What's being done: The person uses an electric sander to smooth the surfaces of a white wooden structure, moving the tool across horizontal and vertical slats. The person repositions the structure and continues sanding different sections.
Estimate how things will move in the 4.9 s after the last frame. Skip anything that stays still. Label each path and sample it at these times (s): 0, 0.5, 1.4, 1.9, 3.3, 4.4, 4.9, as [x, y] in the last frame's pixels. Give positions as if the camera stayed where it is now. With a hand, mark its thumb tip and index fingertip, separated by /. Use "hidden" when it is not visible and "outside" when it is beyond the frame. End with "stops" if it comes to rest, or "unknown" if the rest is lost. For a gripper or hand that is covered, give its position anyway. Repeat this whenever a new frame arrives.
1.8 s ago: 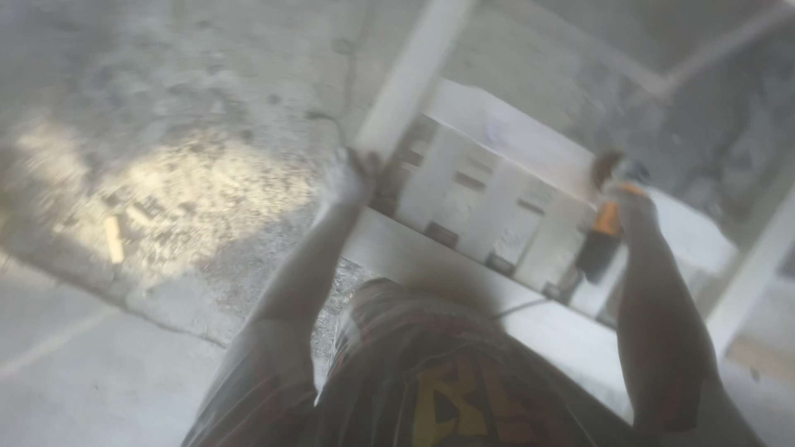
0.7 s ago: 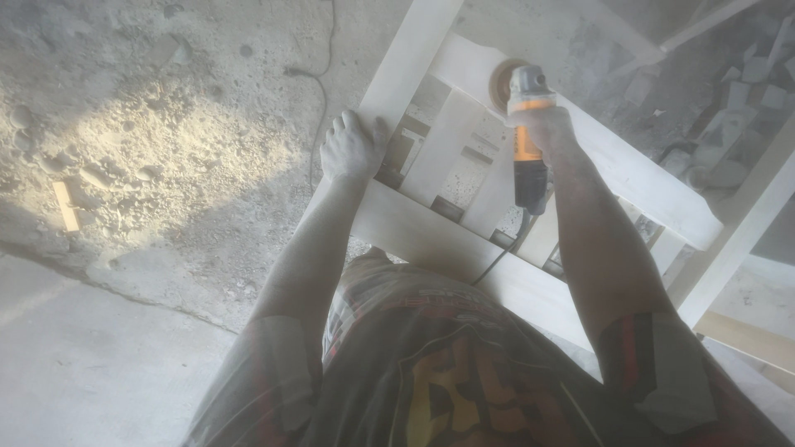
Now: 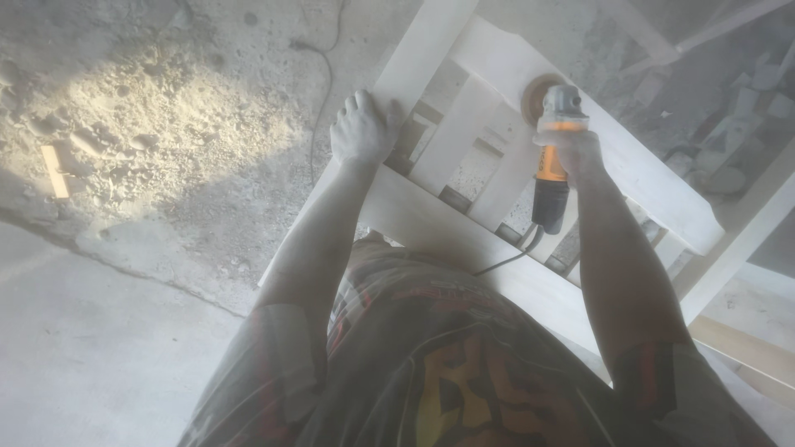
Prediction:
orange and black electric sander: [556, 151] [563, 156] [587, 192] [653, 246] [614, 220] [701, 291] [645, 221]
left hand: [395, 101]/[365, 103] [390, 110]/[358, 113] [393, 113]/[364, 114] [391, 119]/[368, 127] [400, 117]/[372, 126] [390, 114]/[364, 118] [396, 120]/[374, 130]
right hand: [540, 138]/[546, 127] [549, 141]/[562, 132] [572, 181]/[582, 178] [641, 232]/[652, 231] [598, 209]/[608, 207] [698, 276]/[703, 271] [630, 207]/[642, 201]

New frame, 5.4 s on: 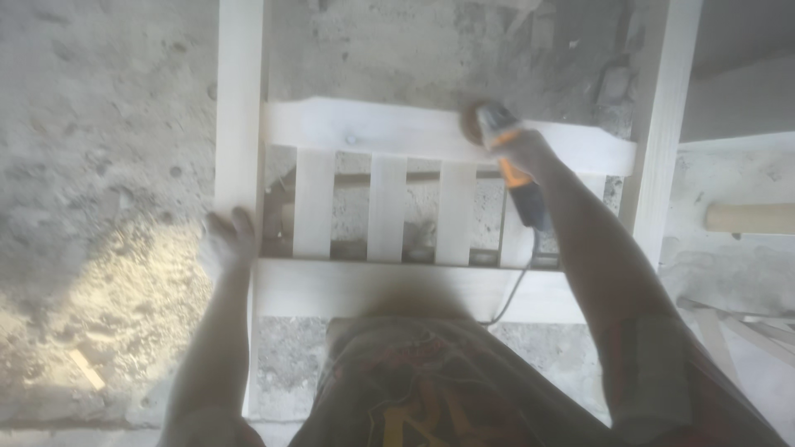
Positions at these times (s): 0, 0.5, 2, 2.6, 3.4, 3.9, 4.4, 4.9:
orange and black electric sander: [512, 161] [597, 176] [635, 191] [480, 146] [339, 116] [370, 130] [355, 122] [370, 130]
left hand: [235, 206]/[222, 223] [227, 204]/[226, 224] [253, 226]/[234, 241] [326, 201]/[286, 178] [353, 186]/[314, 130] [389, 195]/[341, 138] [371, 188]/[332, 137] [380, 195]/[346, 134]
right hand: [486, 157]/[501, 145] [578, 160]/[583, 150] [617, 177]/[621, 170] [454, 138]/[473, 129] [314, 103]/[334, 101] [352, 118]/[363, 114] [338, 109]/[353, 104] [350, 111]/[363, 102]

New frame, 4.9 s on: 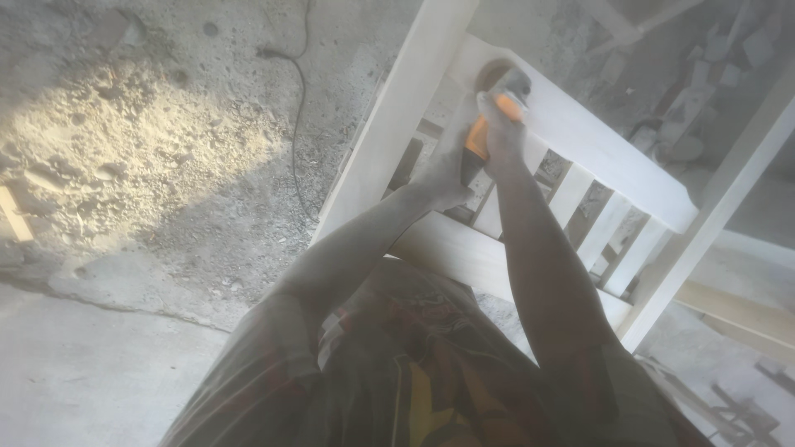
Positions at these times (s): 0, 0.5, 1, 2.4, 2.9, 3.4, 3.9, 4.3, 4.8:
orange and black electric sander: [489, 124] [478, 101] [493, 108] [584, 205] [642, 243] [508, 187] [608, 244] [606, 254] [610, 251]
left hand: [466, 192]/[471, 117] [456, 176]/[451, 97] [480, 176]/[487, 104] [567, 268]/[554, 199] [608, 301]/[613, 233] [522, 233]/[486, 176] [589, 283]/[597, 228] [603, 287]/[610, 234] [593, 287]/[600, 236]
right hand: [481, 94]/[488, 89] [474, 76]/[476, 79] [481, 85]/[485, 86] [572, 188]/[580, 184] [632, 222]/[634, 221] [493, 175]/[490, 167] [607, 234]/[596, 225] [611, 239]/[600, 226] [607, 241]/[595, 233]

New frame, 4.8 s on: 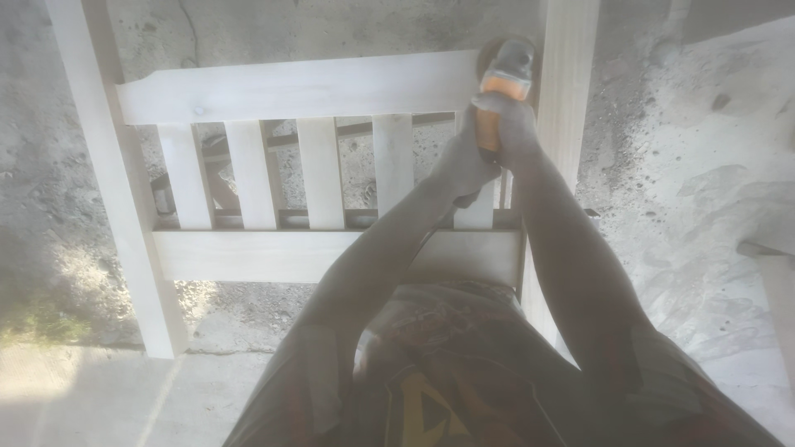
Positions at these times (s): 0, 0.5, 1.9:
orange and black electric sander: [496, 106] [476, 132] [471, 123]
left hand: [493, 161]/[473, 96] [466, 192]/[453, 128] [480, 178]/[452, 130]
right hand: [480, 99]/[479, 92] [462, 129]/[465, 120] [457, 122]/[460, 109]

